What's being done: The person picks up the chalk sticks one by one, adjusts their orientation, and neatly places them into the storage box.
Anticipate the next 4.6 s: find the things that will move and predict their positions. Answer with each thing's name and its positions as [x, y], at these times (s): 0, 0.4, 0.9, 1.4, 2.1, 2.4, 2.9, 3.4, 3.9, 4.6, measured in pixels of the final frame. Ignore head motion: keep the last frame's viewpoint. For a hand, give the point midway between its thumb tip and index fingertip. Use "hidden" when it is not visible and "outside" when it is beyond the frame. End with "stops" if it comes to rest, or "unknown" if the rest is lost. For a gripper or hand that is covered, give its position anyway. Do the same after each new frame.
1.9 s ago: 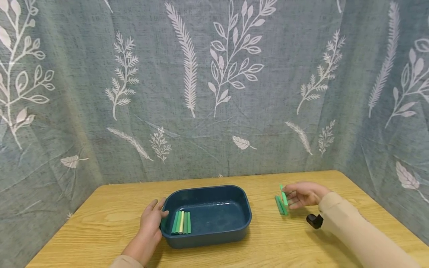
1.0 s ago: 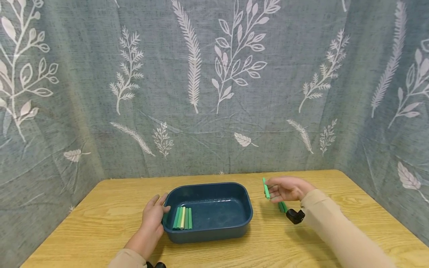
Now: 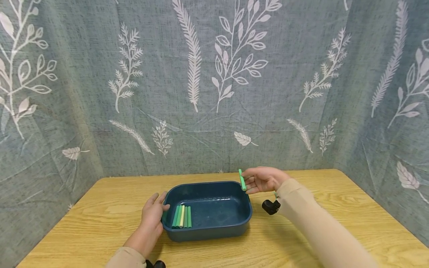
green chalk stick: [242, 180] [228, 184] [213, 190] [201, 206] [196, 214] [193, 217] stops
right hand: [232, 176] [219, 179] [204, 185] [193, 199] [188, 208] [188, 207] [194, 193] [212, 185] [228, 185] [242, 185]

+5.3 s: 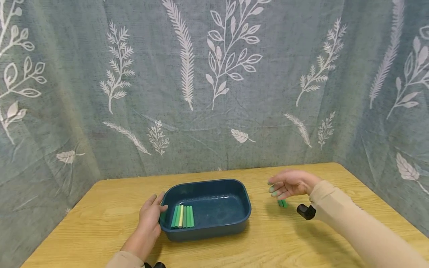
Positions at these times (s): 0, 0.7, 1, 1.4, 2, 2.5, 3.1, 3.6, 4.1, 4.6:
green chalk stick: [284, 203] [284, 203] [284, 203] [284, 203] [284, 197] [285, 198] [285, 197] [281, 191] [269, 187] [258, 183]
right hand: [258, 182] [268, 187] [270, 191] [270, 192] [270, 193] [270, 193] [272, 192] [271, 187] [261, 182] [251, 180]

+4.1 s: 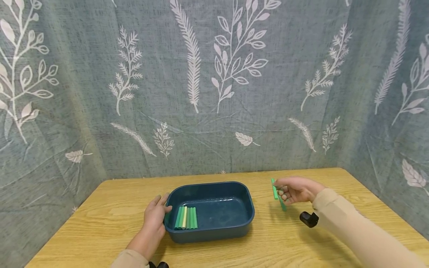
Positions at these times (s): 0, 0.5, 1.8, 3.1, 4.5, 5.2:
green chalk stick: [275, 189] [264, 186] [235, 184] [208, 202] [199, 216] [198, 216]
right hand: [266, 185] [255, 182] [225, 179] [200, 197] [192, 207] [216, 186]

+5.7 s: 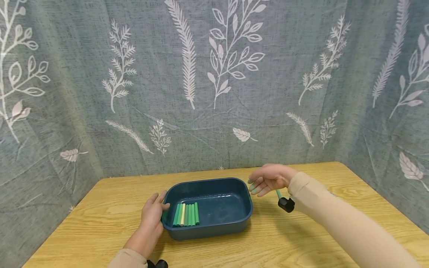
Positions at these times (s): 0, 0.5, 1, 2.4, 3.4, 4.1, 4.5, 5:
darker green chalk stick: [279, 194] [279, 194] [279, 194] [282, 197] [280, 191] [270, 184] [254, 180] [228, 182]
right hand: [240, 179] [256, 181] [267, 187] [269, 195] [270, 188] [260, 182] [245, 179] [220, 180]

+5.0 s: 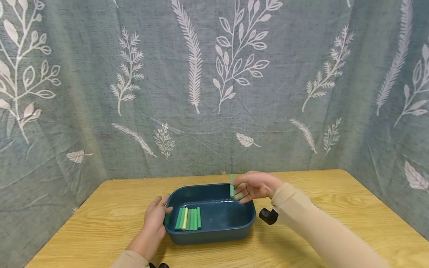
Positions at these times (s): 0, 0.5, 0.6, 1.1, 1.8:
darker green chalk stick: [232, 186] [215, 190] [213, 194] [210, 206] [203, 218]
right hand: [224, 184] [207, 189] [204, 191] [200, 203] unknown

